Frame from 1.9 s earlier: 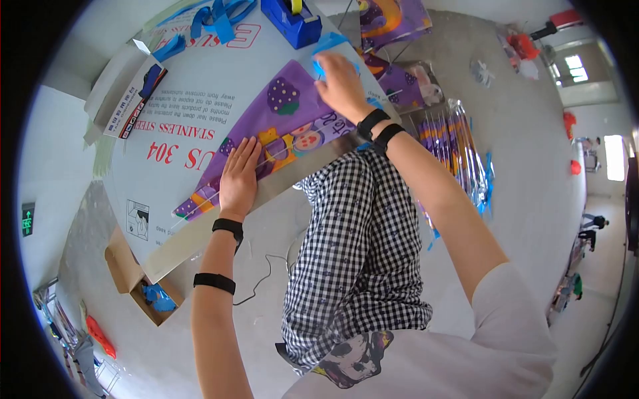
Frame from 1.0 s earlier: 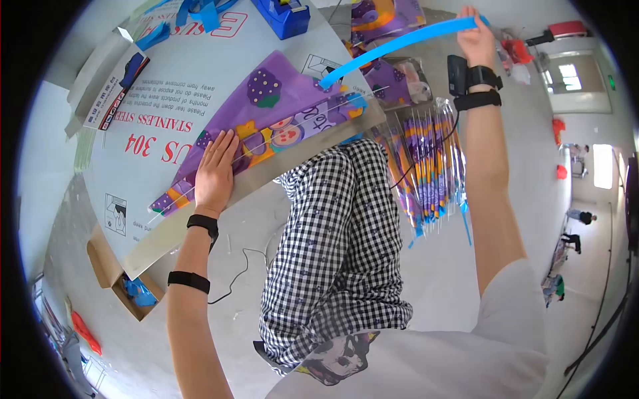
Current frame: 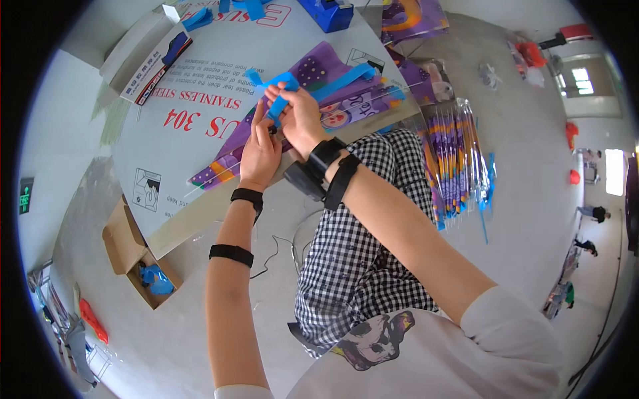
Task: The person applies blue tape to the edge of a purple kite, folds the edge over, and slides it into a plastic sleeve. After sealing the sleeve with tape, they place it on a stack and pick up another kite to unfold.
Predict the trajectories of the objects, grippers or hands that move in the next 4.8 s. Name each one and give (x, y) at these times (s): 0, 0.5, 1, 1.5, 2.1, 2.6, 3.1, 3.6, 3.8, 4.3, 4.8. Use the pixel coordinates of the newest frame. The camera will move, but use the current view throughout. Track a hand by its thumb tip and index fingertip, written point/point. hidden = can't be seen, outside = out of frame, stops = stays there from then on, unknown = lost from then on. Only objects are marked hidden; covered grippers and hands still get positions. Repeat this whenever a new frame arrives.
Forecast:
blue ribbon strip: (283, 90) (283, 102) (317, 82) (337, 85) (316, 91) (301, 103) (310, 92) (309, 98) (311, 97) (331, 85) (327, 88)
left hand: (277, 136)/(268, 123) (277, 129)/(263, 112) (270, 125)/(267, 123) (271, 117)/(266, 120) (269, 119)/(265, 118) (267, 120)/(267, 119) (266, 121)/(264, 120) (278, 118)/(271, 102) (276, 117)/(274, 108) (274, 123)/(275, 114) (273, 122)/(274, 114)
right hand: (280, 91)/(280, 85) (267, 108)/(269, 103) (331, 55)/(330, 56) (352, 74)/(356, 82) (323, 86)/(306, 72) (308, 101)/(311, 97) (328, 74)/(331, 77) (315, 92)/(317, 87) (313, 95)/(319, 88) (352, 66)/(352, 61) (361, 82)/(357, 81)

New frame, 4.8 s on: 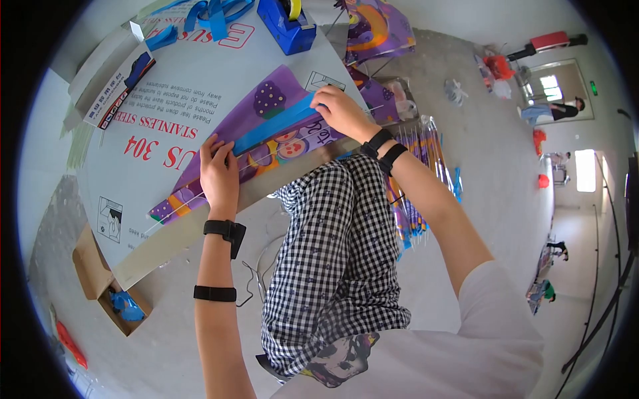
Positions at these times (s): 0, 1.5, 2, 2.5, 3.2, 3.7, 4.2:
purple patterned kite: (262, 142) (250, 147) (252, 145) (253, 153) (249, 155) (254, 151) (253, 152)
blue ribbon strip: (277, 124) (235, 154) stops
left hand: (229, 153)/(230, 144) (234, 171)/(232, 146) (233, 170)/(232, 147) (232, 169)/(228, 151) (220, 168)/(220, 162) (220, 167)/(219, 161) (235, 184)/(234, 157)
right hand: (319, 108)/(315, 107) (268, 107)/(263, 93) (258, 105)/(252, 97) (281, 132)/(275, 126) (286, 130)/(277, 127) (292, 132)/(279, 127) (295, 160)/(279, 131)

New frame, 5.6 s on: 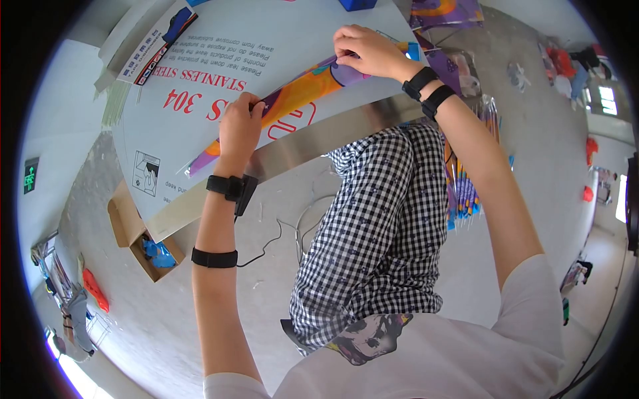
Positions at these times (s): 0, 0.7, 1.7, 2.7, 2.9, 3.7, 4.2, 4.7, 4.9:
purple patterned kite: (300, 93) (300, 95) (315, 103) (533, 233) (523, 223) (576, 179) (480, 219) (480, 228) (484, 230)
left hand: (259, 103)/(255, 103) (261, 107)/(256, 103) (270, 92)/(254, 81) (589, 188)/(584, 168) (573, 178)/(564, 168) (610, 155)/(602, 150) (429, 90)/(425, 83) (456, 72)/(458, 68) (453, 75)/(454, 71)
right hand: (337, 57)/(343, 52) (326, 72)/(331, 65) (357, 112)/(352, 97) (490, 287)/(504, 267) (502, 269)/(516, 258) (551, 211)/(538, 202) (466, 235)/(460, 233) stops

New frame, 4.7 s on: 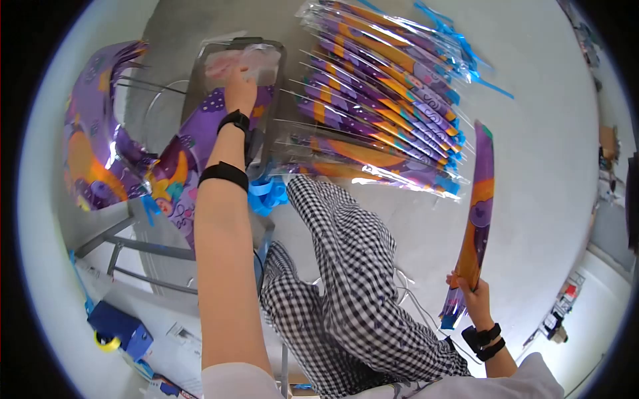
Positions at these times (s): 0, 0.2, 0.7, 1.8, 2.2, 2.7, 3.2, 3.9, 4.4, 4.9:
purple patterned kite: (476, 234) (483, 232) (476, 237) (504, 337) outside outside (425, 380) outside outside (385, 392)
clear plastic sleeve: hidden hidden (245, 66) outside outside outside (258, 398) outside outside outside
left hand: (253, 78)/(249, 69) (261, 77)/(255, 69) (251, 73)/(248, 71) outside outside (282, 398)/outside (296, 366)/(293, 362) outside outside outside
right hand: (459, 279)/(455, 273) (460, 277)/(456, 273) (455, 280)/(451, 274) (468, 361)/(460, 352) outside (420, 397)/(412, 387) (434, 386)/(423, 374) outside outside outside/(449, 387)

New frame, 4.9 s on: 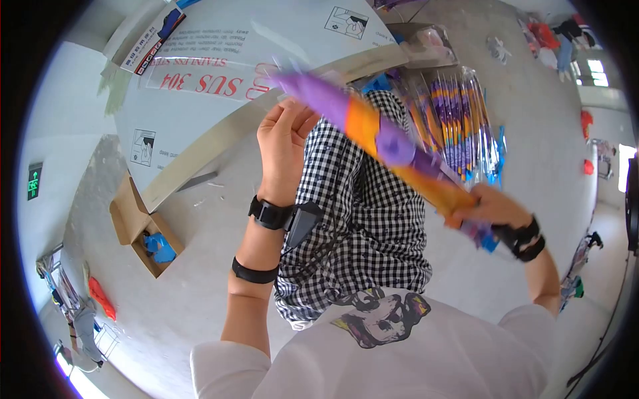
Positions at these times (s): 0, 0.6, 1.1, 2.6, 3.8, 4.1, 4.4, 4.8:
purple patterned kite: (404, 160) (397, 218) (406, 205) (401, 215) (408, 219) (406, 221) (412, 209) (409, 201)
clear plastic sleeve: (228, 80) (245, 80) (246, 83) (315, 76) (334, 74) (335, 73) (333, 71) (320, 66)
left hand: (292, 103)/(301, 95) (288, 111)/(296, 105) (279, 115)/(278, 114) (325, 125)/(324, 92) (329, 106)/(324, 105) (333, 106)/(326, 106) (335, 109)/(328, 109) (337, 112)/(334, 110)
right hand: (456, 215)/(453, 213) (430, 259)/(433, 256) (432, 251)/(427, 249) (431, 258)/(430, 256) (442, 267)/(429, 267) (441, 270)/(429, 271) (443, 267)/(431, 267) (437, 260)/(427, 258)

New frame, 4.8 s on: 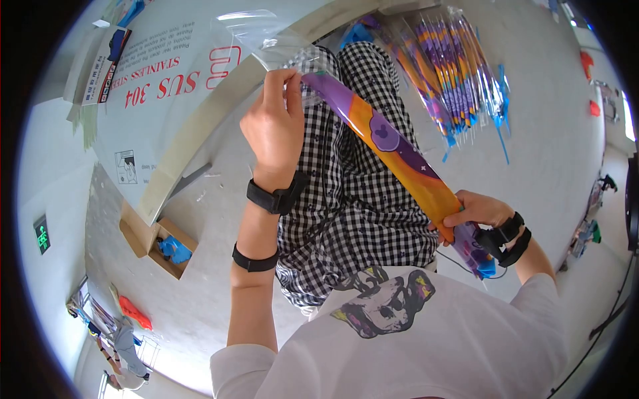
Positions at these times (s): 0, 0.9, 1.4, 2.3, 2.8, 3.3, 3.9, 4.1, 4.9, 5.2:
purple patterned kite: (404, 162) (383, 152) (365, 120) (375, 120) (351, 127) (325, 138) (294, 103) (275, 100) (289, 81) (300, 82)
clear plastic sleeve: (260, 35) (213, 45) (210, 32) (200, 17) (192, 48) (180, 71) (172, 60) (155, 71) (196, 37) (210, 31)
left hand: (293, 80)/(289, 79) (284, 78)/(274, 76) (262, 110)/(277, 122) (118, 72)/(121, 75) (161, 77)/(177, 84) (234, 91)/(258, 78) (247, 99)/(274, 96) (228, 101)/(253, 91) (311, 121)/(320, 125) (306, 127)/(312, 117)
right hand: (445, 227)/(433, 224) (431, 223)/(418, 222) (422, 201)/(408, 198) (422, 189)/(411, 187) (399, 180)/(386, 181) (378, 181)/(369, 181) (332, 140)/(330, 135) (377, 150)/(369, 130) (366, 134)/(357, 130) (377, 151)/(365, 149)

